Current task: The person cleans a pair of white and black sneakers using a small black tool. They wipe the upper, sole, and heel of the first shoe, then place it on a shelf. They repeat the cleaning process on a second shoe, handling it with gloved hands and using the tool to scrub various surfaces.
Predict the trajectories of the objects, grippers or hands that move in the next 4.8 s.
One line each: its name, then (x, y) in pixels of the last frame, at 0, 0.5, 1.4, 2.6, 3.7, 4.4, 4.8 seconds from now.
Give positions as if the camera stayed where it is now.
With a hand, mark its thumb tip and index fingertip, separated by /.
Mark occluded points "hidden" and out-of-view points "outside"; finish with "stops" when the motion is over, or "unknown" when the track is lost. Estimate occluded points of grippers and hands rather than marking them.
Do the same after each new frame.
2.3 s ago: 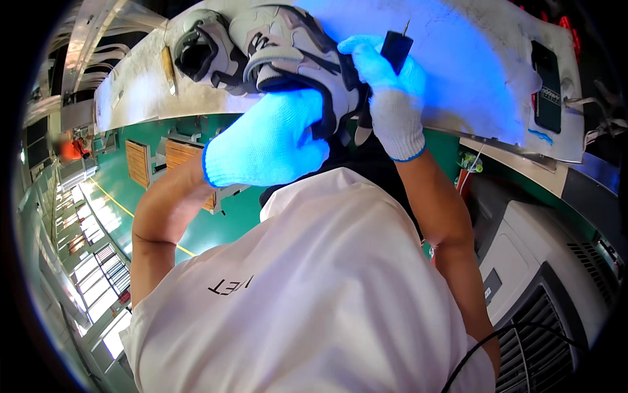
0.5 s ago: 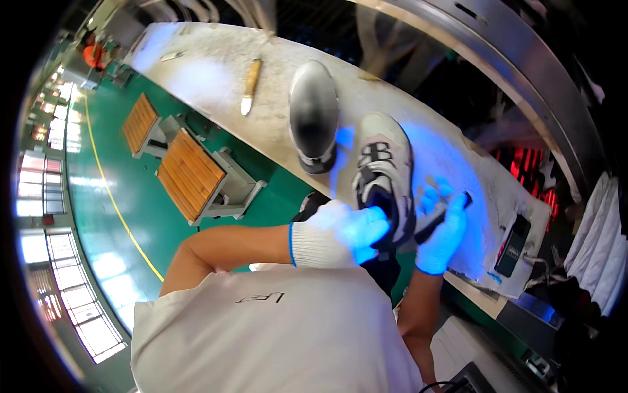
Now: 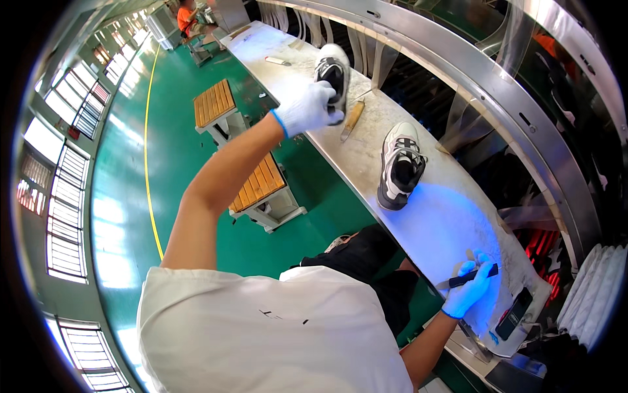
white and black sneaker: (332, 81) (320, 101) stops
white and black sneaker: (400, 165) (405, 170) (381, 243) (393, 235) (371, 245) (377, 243) (373, 246)
small black scraper tool: (469, 277) (467, 276) (440, 246) (435, 224) (410, 216) (412, 210) (404, 212)
left hand: (339, 118)/(325, 109) (383, 182)/(401, 166) (392, 275)/(400, 249) (389, 266)/(401, 251) (383, 278)/(401, 263) (385, 273)/(402, 246) (386, 275)/(399, 263)
right hand: (489, 260)/(480, 252) (485, 258)/(476, 252) (449, 225)/(435, 231) (441, 202)/(425, 218) (392, 216)/(385, 217) (400, 208)/(387, 211) (390, 213)/(381, 215)

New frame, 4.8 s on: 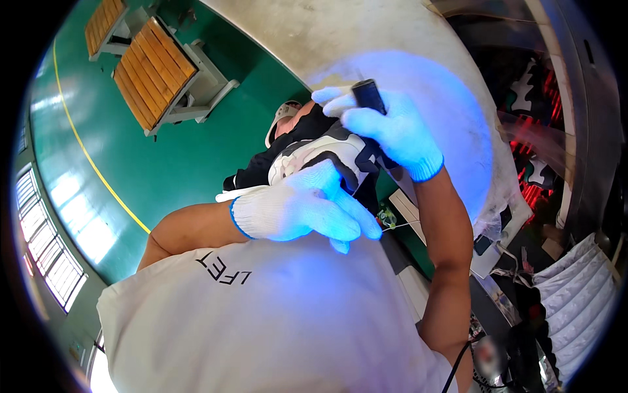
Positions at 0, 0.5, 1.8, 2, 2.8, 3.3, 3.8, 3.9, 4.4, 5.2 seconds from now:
white and black sneaker: (324, 160) (328, 160) (322, 165) (325, 159) (329, 143) (310, 180) outside outside outside hidden
small black scraper tool: (372, 106) (365, 105) (372, 113) (400, 125) (471, 175) (471, 176) (469, 172) (469, 174) (466, 174) (471, 185)
left hand: (350, 230)/(366, 182) (353, 219)/(376, 177) (365, 250)/(347, 249) (362, 250)/(352, 241) (346, 217)/(323, 193) (311, 183)/(308, 173) outside outside outside unknown
right hand: (349, 110)/(332, 108) (341, 112)/(328, 104) (348, 121)/(335, 113) (374, 110)/(353, 106) (481, 137)/(473, 138) (481, 145)/(480, 144) (482, 145)/(479, 144) (481, 146)/(479, 145) (478, 150)/(477, 147) (292, 102)/(325, 63)

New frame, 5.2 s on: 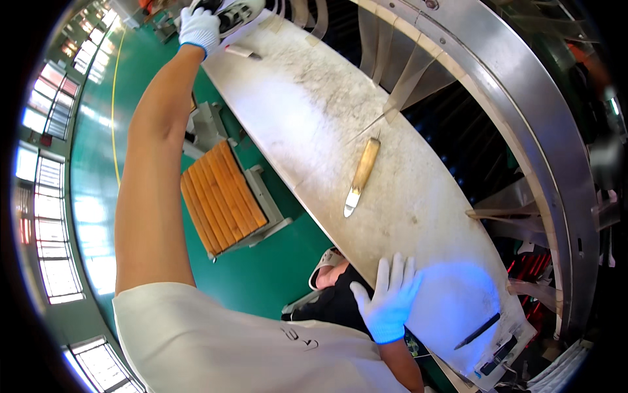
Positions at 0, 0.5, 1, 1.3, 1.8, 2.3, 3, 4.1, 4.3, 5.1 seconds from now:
white and black sneaker: (234, 15) (224, 24) stops
left hand: (214, 30)/(212, 26) (206, 45)/(202, 34) (250, 70)/(237, 55) (340, 171)/(341, 148) (462, 272)/(482, 252) (508, 162)/(520, 136) (416, 107)/(418, 87) (453, 106)/(452, 87) (462, 133)/(467, 113) (485, 272)/(489, 235)
right hand: (359, 287)/(388, 264) (359, 290)/(388, 270) (363, 281)/(388, 256) (362, 280)/(382, 256) (474, 322)/(483, 315) (476, 334)/(485, 329) (474, 335)/(482, 332) (476, 323)/(478, 322) (478, 323)/(480, 322) (488, 328)/(496, 326)

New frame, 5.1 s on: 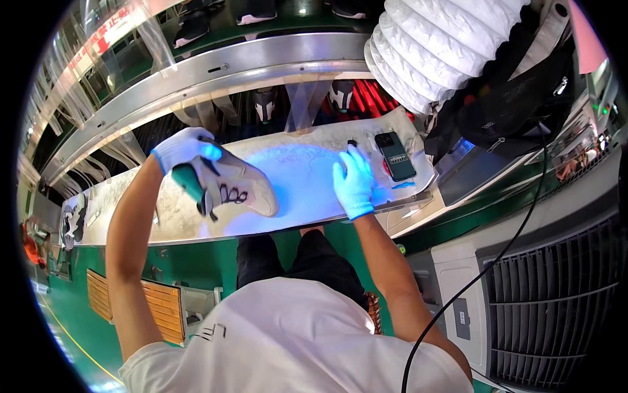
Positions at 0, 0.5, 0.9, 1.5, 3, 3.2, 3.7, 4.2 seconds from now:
sneaker upper on green last: (226, 185) (235, 165) (223, 164) (235, 161) (235, 161) (235, 161) (235, 161) (234, 168)
black and pink shoe sole: hidden hidden hidden hidden (179, 23) (179, 23) (197, 31) (292, 178)
left hand: (215, 155)/(212, 143) (245, 157)/(236, 145) (281, 204)/(279, 190) (308, 210)/(307, 193) (236, 158)/(232, 131) (196, 68)/(196, 44) (203, 64)/(207, 54) (267, 172)/(225, 165)
right hand: (342, 164)/(347, 155) (390, 164)/(406, 149) (393, 158)/(416, 136) (423, 157)/(403, 147) (347, 172)/(352, 157) (343, 173)/(341, 164) (339, 170)/(351, 149) (319, 211)/(311, 192)

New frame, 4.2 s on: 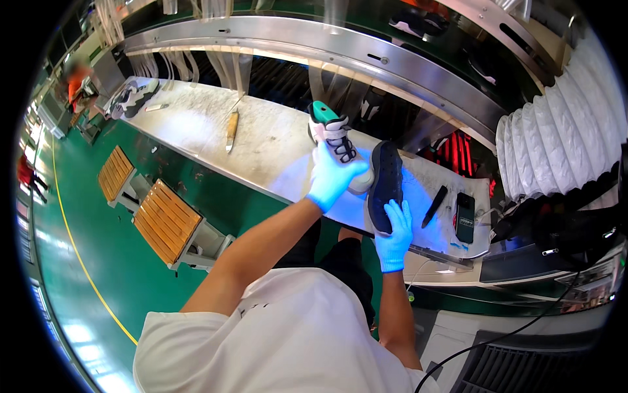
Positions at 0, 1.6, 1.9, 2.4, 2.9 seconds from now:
sneaker upper on green last: (339, 147) (351, 178) (372, 183) (364, 201) (356, 210)
black and pink shoe sole: (386, 187) (381, 195) (392, 246) (364, 257) (351, 256)
left hand: (365, 168)/(329, 139) (337, 213)/(350, 198) (371, 205)/(374, 169) (345, 240)/(352, 234) (350, 266)/(333, 251)
right hand: (383, 226)/(388, 207) (372, 238)/(387, 229) (397, 244)/(413, 223) (379, 250)/(391, 231) (351, 259)/(370, 252)

